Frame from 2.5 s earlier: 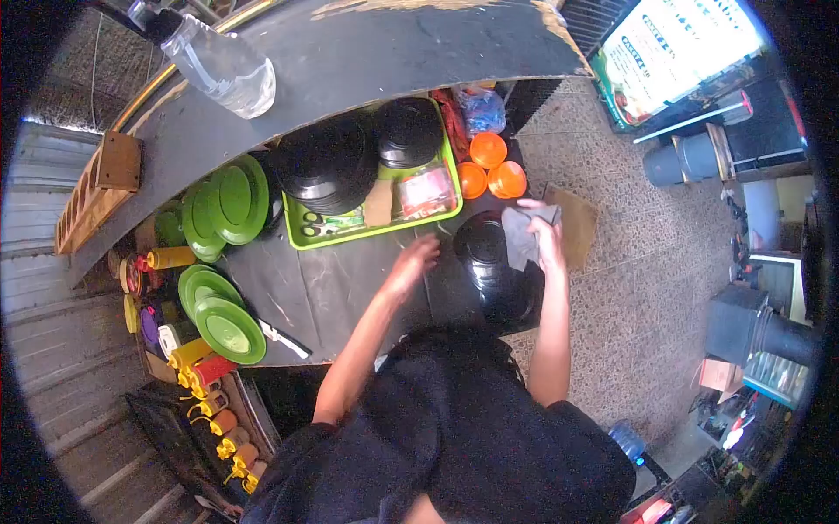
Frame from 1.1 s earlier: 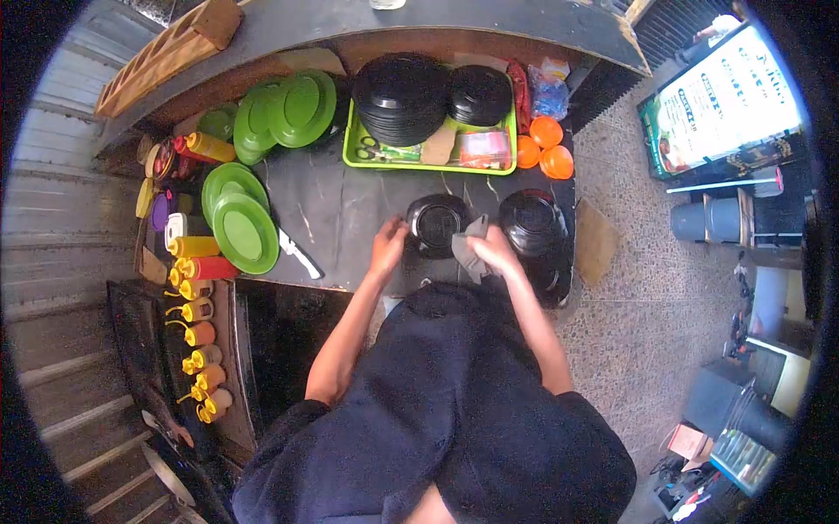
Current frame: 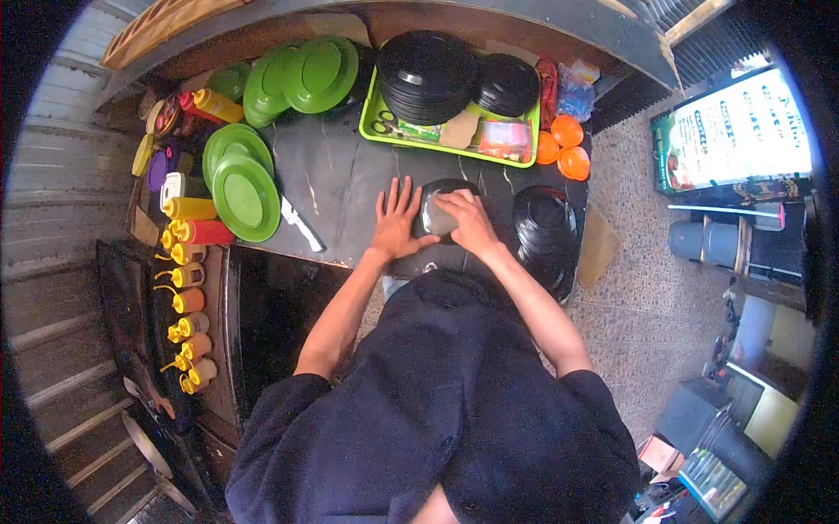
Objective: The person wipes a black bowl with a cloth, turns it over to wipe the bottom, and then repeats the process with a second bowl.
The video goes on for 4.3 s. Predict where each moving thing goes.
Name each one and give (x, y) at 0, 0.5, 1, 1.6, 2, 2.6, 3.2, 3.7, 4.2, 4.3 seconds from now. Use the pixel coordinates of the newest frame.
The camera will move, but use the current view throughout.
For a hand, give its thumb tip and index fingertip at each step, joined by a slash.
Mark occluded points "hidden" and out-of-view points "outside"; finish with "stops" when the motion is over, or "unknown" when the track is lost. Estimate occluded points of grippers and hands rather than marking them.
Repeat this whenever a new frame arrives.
gray cloth: (439, 216) (458, 207) (468, 222) (469, 182) (453, 177) (484, 233) (441, 190) (428, 235) (454, 249) (458, 249)
right hand: (457, 225)/(437, 200) (475, 214)/(457, 194) (485, 234)/(470, 215) (472, 192)/(469, 169) (466, 189)/(455, 170) (485, 244)/(489, 233) (447, 201)/(442, 181) (445, 243)/(426, 226) (469, 257)/(452, 242) (474, 257)/(457, 241)

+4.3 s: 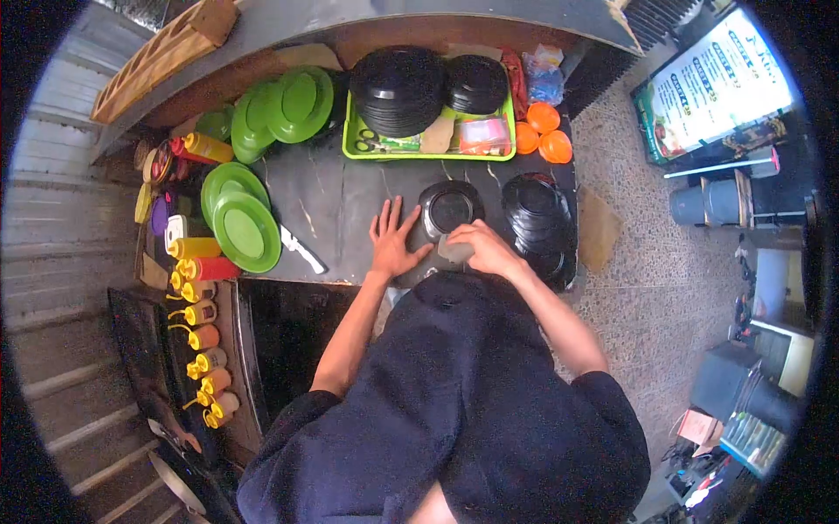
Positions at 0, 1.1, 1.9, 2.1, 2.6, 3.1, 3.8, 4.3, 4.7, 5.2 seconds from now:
gray cloth: (454, 249) (454, 232) (431, 198) (444, 178) (472, 229) (478, 225) (491, 221) (486, 235) (459, 204) (436, 220)
left hand: (430, 249)/(418, 206) (442, 248)/(423, 204) (439, 248)/(422, 205) (440, 248)/(423, 204) (439, 246)/(422, 203) (419, 213)/(408, 209) (407, 206)/(399, 200) (420, 226)/(406, 210) (445, 248)/(415, 197) (442, 249)/(416, 196)
right hand: (470, 254)/(451, 242) (455, 251)/(458, 229) (448, 205)/(431, 185) (463, 189)/(442, 172) (472, 241)/(478, 222) (483, 206)/(485, 217) (500, 210)/(474, 197) (491, 222)/(481, 217) (464, 215)/(464, 192) (448, 228)/(431, 207)

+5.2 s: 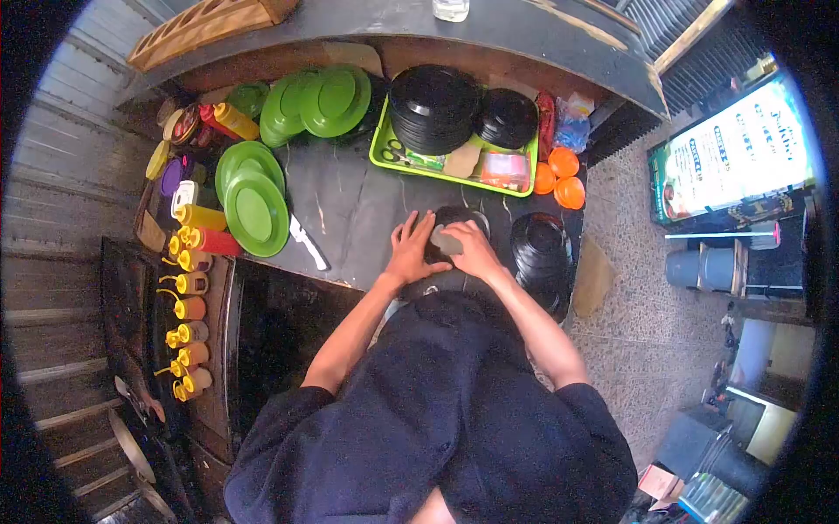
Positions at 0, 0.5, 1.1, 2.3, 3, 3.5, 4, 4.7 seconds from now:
gray cloth: (447, 241) (450, 222) (479, 255) (465, 218) (458, 258) (486, 257) (504, 254) (539, 240)
small black bowl: (459, 234) (461, 242) (463, 239) (462, 242) (464, 239) (463, 238) (465, 234) (497, 202)
left hand: (447, 269)/(433, 214) (455, 273)/(434, 218) (457, 269)/(434, 218) (455, 278)/(434, 218) (455, 274)/(436, 217) (429, 235)/(431, 236) (426, 225)/(432, 224) (466, 208)/(455, 189)
right hand: (457, 251)/(445, 227) (457, 236)/(452, 213) (481, 264)/(479, 242) (472, 229)/(462, 209) (463, 266)/(463, 251) (490, 246)/(491, 245) (513, 243)/(504, 242) (554, 235)/(540, 211)

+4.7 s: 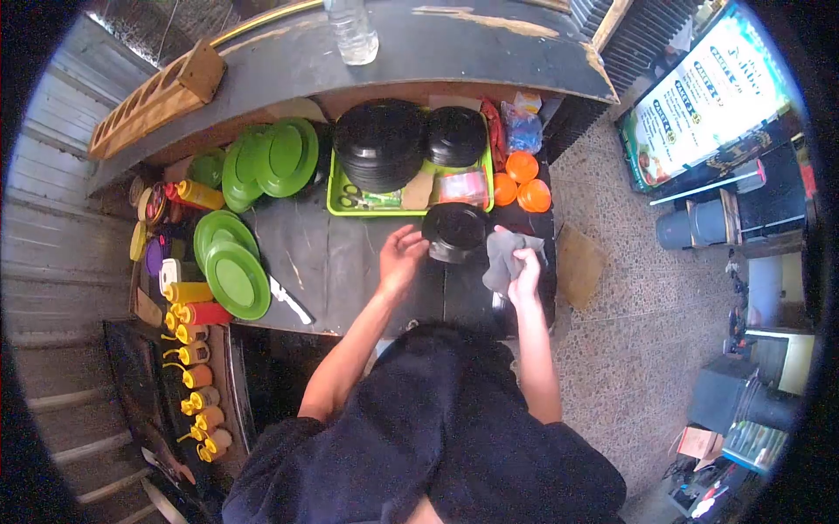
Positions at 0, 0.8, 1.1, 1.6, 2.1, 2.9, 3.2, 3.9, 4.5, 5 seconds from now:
gray cloth: (505, 258) (485, 165) (482, 155) (480, 149) (514, 181) (534, 268) (535, 268) (453, 291) (432, 270) (421, 285)
small black bowl: (455, 231) (457, 140) (456, 140) (455, 138) (455, 129) stops
small black bowl: (509, 252) (509, 252) (509, 252) (509, 252) (509, 252) (511, 251) (507, 251) (425, 268) stops
left hand: (425, 243)/(412, 225) (437, 139)/(422, 141) (430, 138)/(425, 141) (425, 133)/(432, 136) (426, 174)/(436, 174) (484, 233)/(481, 238) (468, 229)/(474, 234) (381, 260)/(386, 254) (417, 303)/(396, 254) (418, 303)/(395, 253)
right hand: (518, 251)/(501, 228) (491, 157)/(486, 153) (491, 147)/(485, 151) (490, 140)/(482, 143) (522, 172)/(518, 165) (542, 255)/(538, 263) (540, 254)/(538, 264) (454, 280)/(456, 284) (438, 280)/(433, 256) (429, 294)/(416, 274)

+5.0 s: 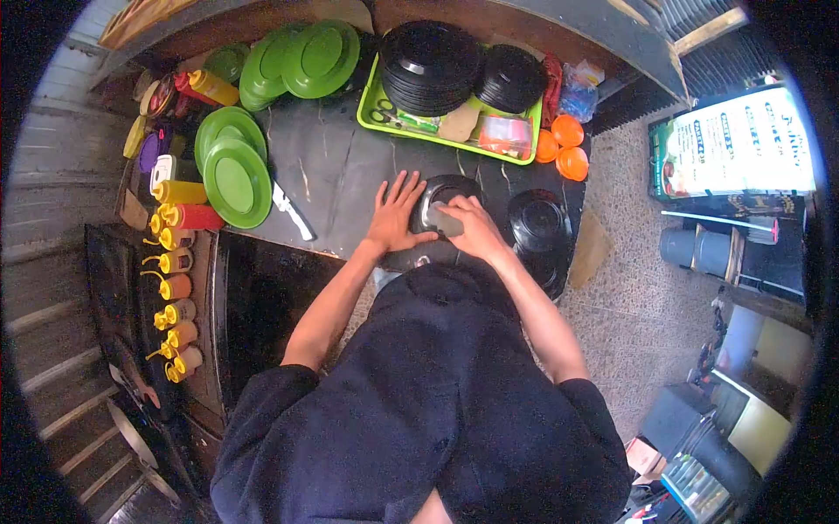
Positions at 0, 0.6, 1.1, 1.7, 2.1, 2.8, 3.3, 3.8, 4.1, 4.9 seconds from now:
gray cloth: (444, 220) (442, 205) (455, 177) (484, 206) (485, 224) (420, 223) (430, 244) (470, 243) (486, 201) (479, 252)
left hand: (436, 238)/(423, 181) (437, 239)/(423, 182) (440, 245)/(428, 184) (442, 245)/(427, 183) (439, 244)/(425, 183) (425, 240)/(420, 187) (417, 244)/(429, 194) (430, 246)/(431, 195) (441, 245)/(433, 190) (424, 215)/(413, 203)
right hand: (451, 232)/(442, 207) (446, 217)/(445, 195) (453, 190)/(451, 165) (483, 216)/(487, 196) (486, 228)/(486, 210) (430, 227)/(415, 213) (444, 248)/(424, 235) (476, 256)/(467, 237) (486, 208)/(493, 190) (486, 240)/(492, 223)

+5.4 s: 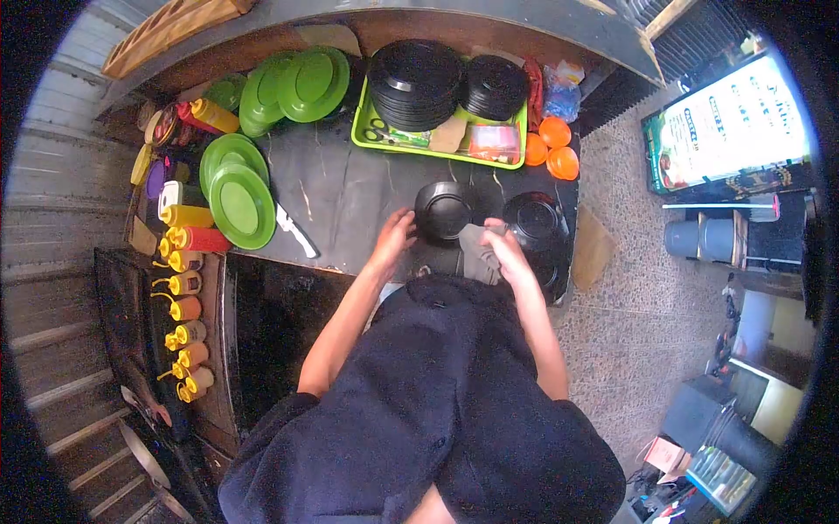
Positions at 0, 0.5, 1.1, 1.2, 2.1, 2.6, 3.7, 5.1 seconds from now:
gray cloth: (478, 253) (488, 245) (471, 201) (456, 203) (453, 230) (435, 198) (428, 212) (440, 230)
left hand: (410, 211)/(408, 208) (403, 207)/(401, 198) (429, 237)/(408, 196) (433, 250)/(413, 197) stops
right hand: (482, 239)/(482, 222) (481, 231)/(477, 201) (470, 214)/(468, 187) (459, 224)/(457, 191) (468, 230)/(444, 221) (452, 208)/(436, 182) (443, 222)/(425, 199) (446, 242)/(441, 218)

